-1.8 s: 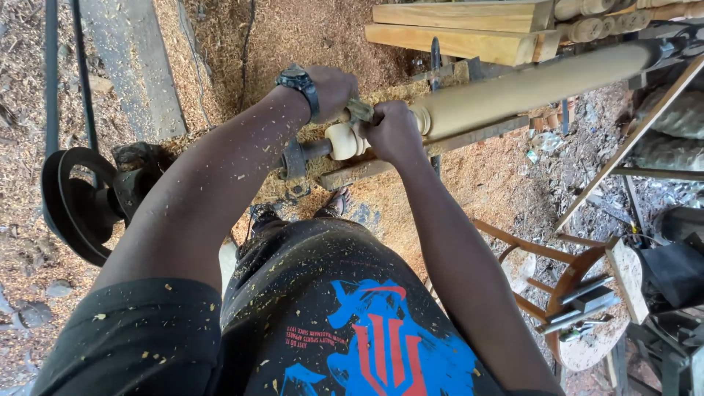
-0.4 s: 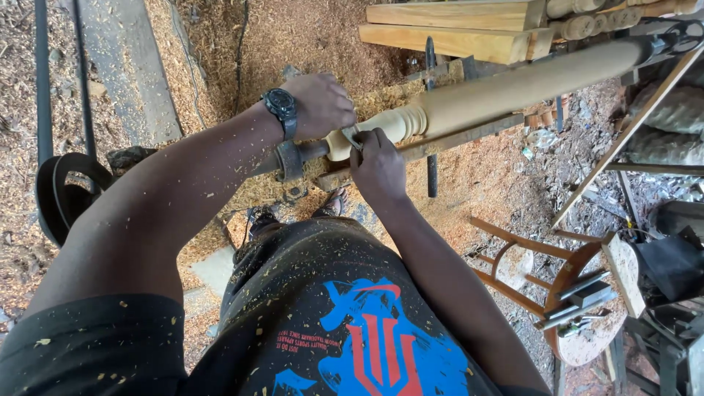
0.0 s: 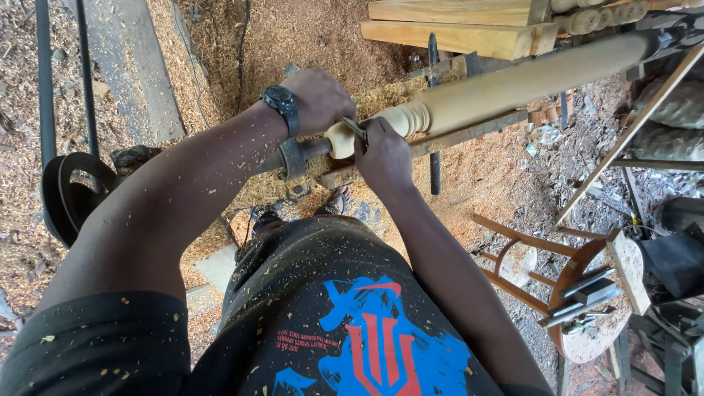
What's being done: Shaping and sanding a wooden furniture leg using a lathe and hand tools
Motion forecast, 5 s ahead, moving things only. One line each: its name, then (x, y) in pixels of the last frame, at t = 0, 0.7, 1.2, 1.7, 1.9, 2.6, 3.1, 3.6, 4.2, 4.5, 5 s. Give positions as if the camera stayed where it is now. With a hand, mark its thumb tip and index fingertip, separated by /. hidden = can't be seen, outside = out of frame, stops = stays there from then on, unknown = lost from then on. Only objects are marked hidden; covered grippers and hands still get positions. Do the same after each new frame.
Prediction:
folded piece of sandpaper: (354, 128) (353, 133) (348, 110) (342, 104) (339, 105) (334, 116) (341, 115) (344, 113) (341, 109) (336, 108) (332, 110)
left hand: (345, 118)/(351, 121) (334, 115)/(318, 130) (323, 106)/(339, 114) (324, 122)/(317, 120) (326, 116)/(320, 108) (308, 120)/(311, 115) (313, 119)/(320, 115) (320, 110)/(338, 119) (315, 113)/(317, 121) (316, 118)/(316, 124) (307, 123)/(314, 104)
right hand: (359, 134)/(367, 136) (360, 146)/(352, 138) (355, 126)/(366, 136) (359, 128)/(362, 131) (352, 128)/(358, 119) (349, 129)/(357, 128) (354, 130)/(364, 132) (362, 136)/(364, 136) (347, 126)/(361, 133) (348, 124)/(359, 134) (348, 127)/(354, 125)

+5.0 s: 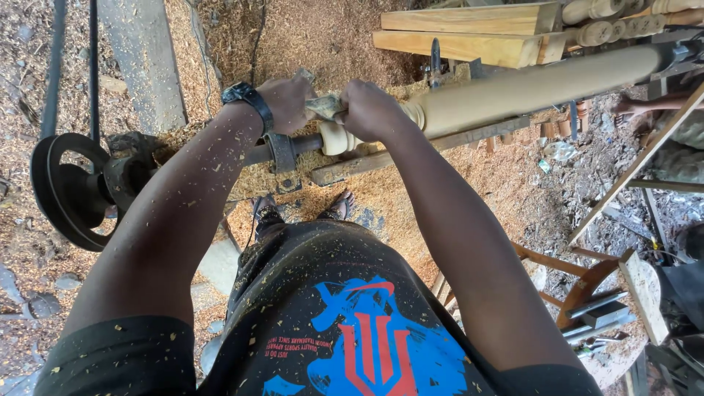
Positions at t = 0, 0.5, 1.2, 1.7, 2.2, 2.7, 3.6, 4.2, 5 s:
folded piece of sandpaper: (324, 106) (324, 112) (323, 114) (320, 118) (320, 117) (325, 116) (333, 110) (338, 114) (328, 106)
left hand: (299, 118)/(308, 100) (304, 127)/(304, 110) (310, 135)/(302, 135) (305, 132)/(298, 136) (309, 130)/(300, 138) (307, 124)/(300, 134) (301, 110)/(314, 115) (324, 94)/(335, 116) (312, 109)/(304, 110)
right hand: (339, 123)/(344, 121) (340, 121)/(343, 124) (333, 121)/(337, 123) (333, 121)/(336, 126) (332, 127)/(338, 127) (340, 123)/(342, 126) (341, 125)/(348, 136) (358, 140)/(346, 128) (337, 130)/(338, 122)

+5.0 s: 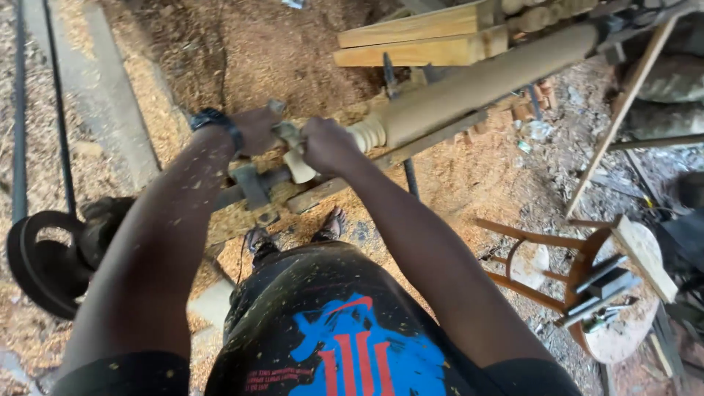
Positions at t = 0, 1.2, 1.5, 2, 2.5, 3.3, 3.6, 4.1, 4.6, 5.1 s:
folded piece of sandpaper: (289, 134) (285, 143) (315, 137) (306, 159) (301, 156) (320, 143) (323, 143) (307, 161) (307, 158) (310, 148)
left hand: (275, 139)/(267, 142) (274, 154)/(269, 147) (298, 135)/(291, 133) (285, 149)/(311, 148) (282, 146)/(309, 141) (303, 130)/(292, 139) (310, 129)/(298, 139) (299, 156)/(306, 148) (296, 186)/(315, 148) (284, 131)/(316, 140)
right hand: (302, 155)/(301, 148) (300, 155)/(305, 156) (317, 154)/(321, 156) (319, 170)/(326, 165) (318, 169)/(323, 164) (320, 154)/(325, 149) (320, 155)/(326, 152) (326, 170)/(332, 154) (329, 164)/(325, 159) (321, 156)/(321, 158)

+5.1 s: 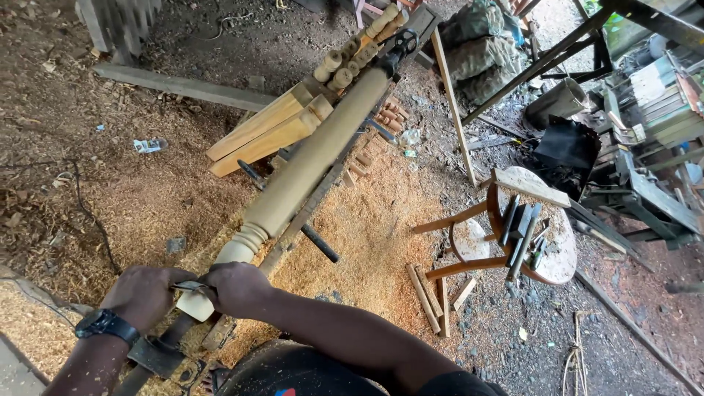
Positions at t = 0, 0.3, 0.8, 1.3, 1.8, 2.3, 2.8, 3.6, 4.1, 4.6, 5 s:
folded piece of sandpaper: (191, 287) (185, 280) (180, 278) (178, 281) (181, 283) (185, 283) (181, 286) (195, 277) (203, 288) (188, 281) (198, 288)
left hand: (158, 288)/(196, 275) (162, 290)/(192, 274) (168, 287)/(181, 283) (177, 289)/(175, 291) (171, 285)/(180, 278) (182, 293)/(185, 286) (176, 295)/(171, 289) (179, 280)/(186, 284) (189, 272)/(171, 298) (175, 282)/(188, 279) (177, 278)/(159, 303)

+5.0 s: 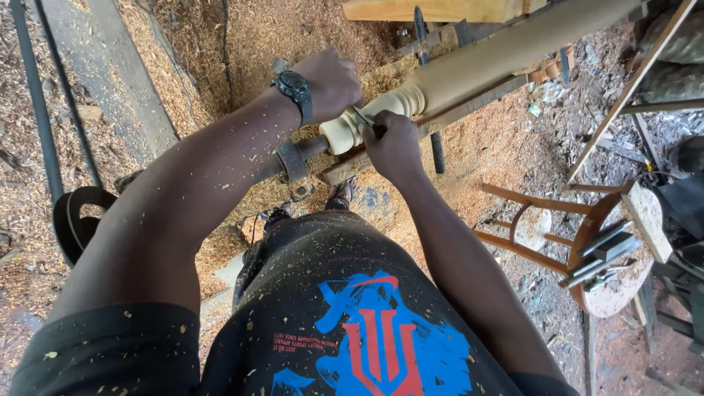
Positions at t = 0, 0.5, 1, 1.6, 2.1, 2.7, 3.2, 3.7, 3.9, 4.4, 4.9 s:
folded piece of sandpaper: (362, 118) (354, 104) (348, 99) (358, 102) (345, 121) (340, 114) (337, 112) (352, 113) stops
left hand: (349, 95)/(329, 109) (345, 96)/(344, 107) (342, 99)/(346, 93) (349, 91)/(349, 99) (327, 97)/(320, 110) (323, 107)/(355, 108) (321, 97)/(351, 102) (330, 93)/(350, 103) (333, 90)/(352, 106) (343, 99)/(360, 106) (328, 97)/(355, 106)
right hand: (361, 127)/(368, 135) (354, 115)/(361, 123) (351, 115)/(361, 118) (360, 115)/(365, 122) (364, 130)/(367, 130) (372, 133)/(360, 115) (364, 134)/(359, 119) (364, 128)/(362, 123) (366, 128)/(363, 122) (367, 124)/(365, 129) (364, 128)/(362, 128)

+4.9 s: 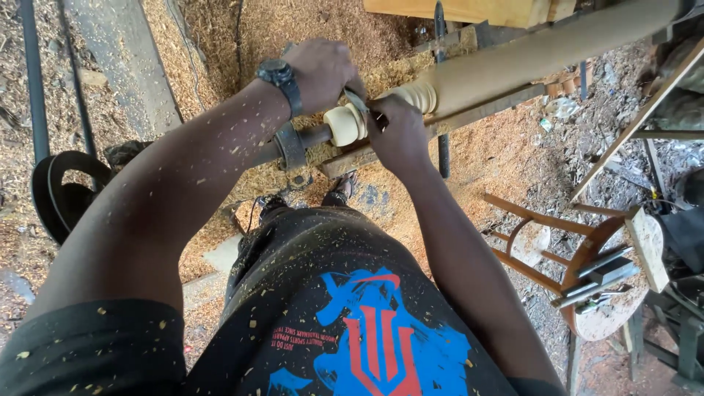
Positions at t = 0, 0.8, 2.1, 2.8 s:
folded piece of sandpaper: (356, 101) (351, 103) (354, 104) (379, 72)
left hand: (336, 80)/(363, 93) (324, 80)/(359, 98) (333, 83)/(361, 96) (372, 88)/(381, 63)
right hand: (370, 118)/(367, 118) (360, 114)/(362, 110) (363, 119)/(360, 111) (384, 113)/(383, 112)

